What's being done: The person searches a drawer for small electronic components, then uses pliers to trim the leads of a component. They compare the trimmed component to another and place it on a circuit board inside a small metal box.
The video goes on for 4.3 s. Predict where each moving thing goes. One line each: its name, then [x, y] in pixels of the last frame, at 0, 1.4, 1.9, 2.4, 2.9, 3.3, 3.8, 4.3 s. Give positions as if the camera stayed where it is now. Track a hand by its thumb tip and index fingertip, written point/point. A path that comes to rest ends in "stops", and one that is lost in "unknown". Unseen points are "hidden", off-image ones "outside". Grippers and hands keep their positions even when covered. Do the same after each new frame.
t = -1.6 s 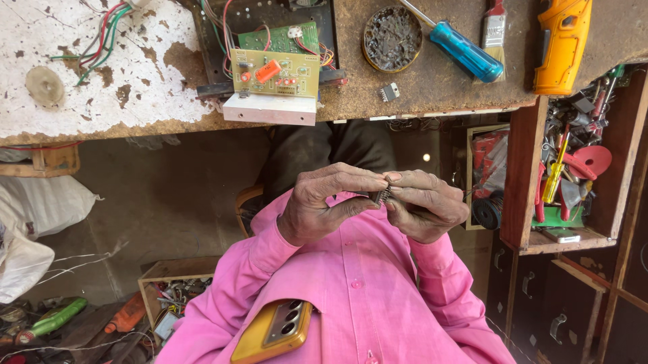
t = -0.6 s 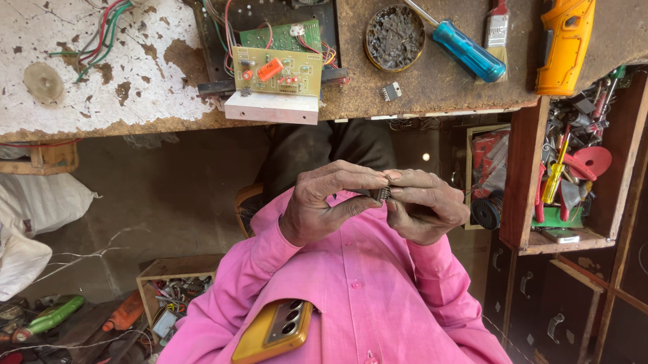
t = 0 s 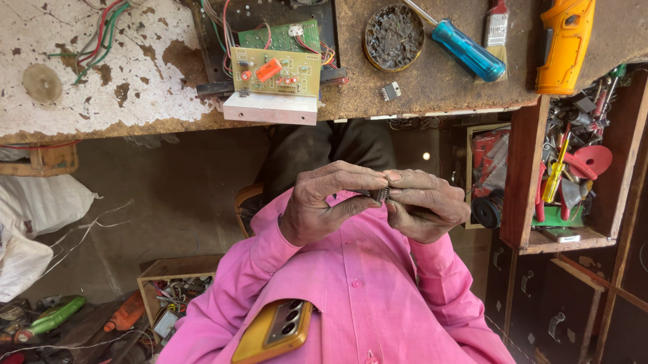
small black multi-pin IC chip: [381, 194] [380, 194] [375, 188] [373, 187] [367, 178] [356, 165] [347, 161] hidden
left hand: [376, 204]/[379, 182] [376, 203]/[378, 180] [372, 199]/[367, 176] [368, 197]/[368, 174] [360, 186]/[366, 164] [348, 171]/[351, 152] [338, 167]/[345, 139] [331, 172]/[331, 157]
right hand: [385, 199]/[394, 189] [381, 198]/[390, 190] [383, 196]/[391, 182] [383, 180]/[388, 170] [376, 174]/[383, 165] [373, 164]/[375, 154] [369, 172]/[356, 153] [343, 178]/[341, 154]

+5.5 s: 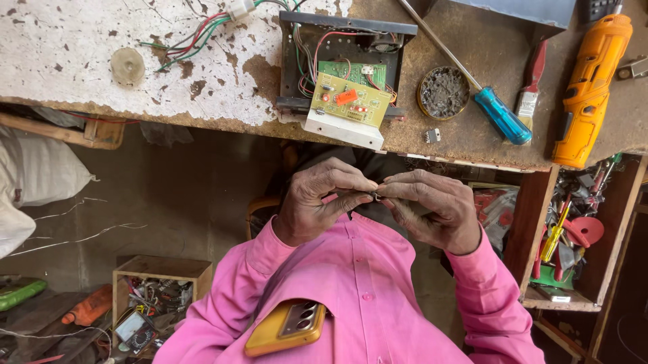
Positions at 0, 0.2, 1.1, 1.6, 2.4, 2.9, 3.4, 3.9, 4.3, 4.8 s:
small black multi-pin IC chip: [376, 196] [375, 197] [355, 160] hidden hidden hidden [350, 100] [339, 92] [335, 93] [336, 98]
left hand: [370, 202]/[370, 187] [368, 202]/[369, 189] [341, 165]/[332, 153] [320, 146]/[300, 123] [303, 115]/[310, 86] [304, 112]/[310, 87] [308, 117]/[310, 94] [308, 123]/[309, 104] [301, 117]/[302, 95] [286, 112]/[287, 100]
right hand: [389, 203]/[385, 188] [388, 205]/[384, 189] [355, 191]/[352, 183] [389, 121]/[393, 108] [377, 122]/[371, 97] [376, 120]/[369, 97] [373, 126]/[356, 92] [362, 128]/[340, 85] [361, 122]/[338, 87] [359, 112]/[348, 87]

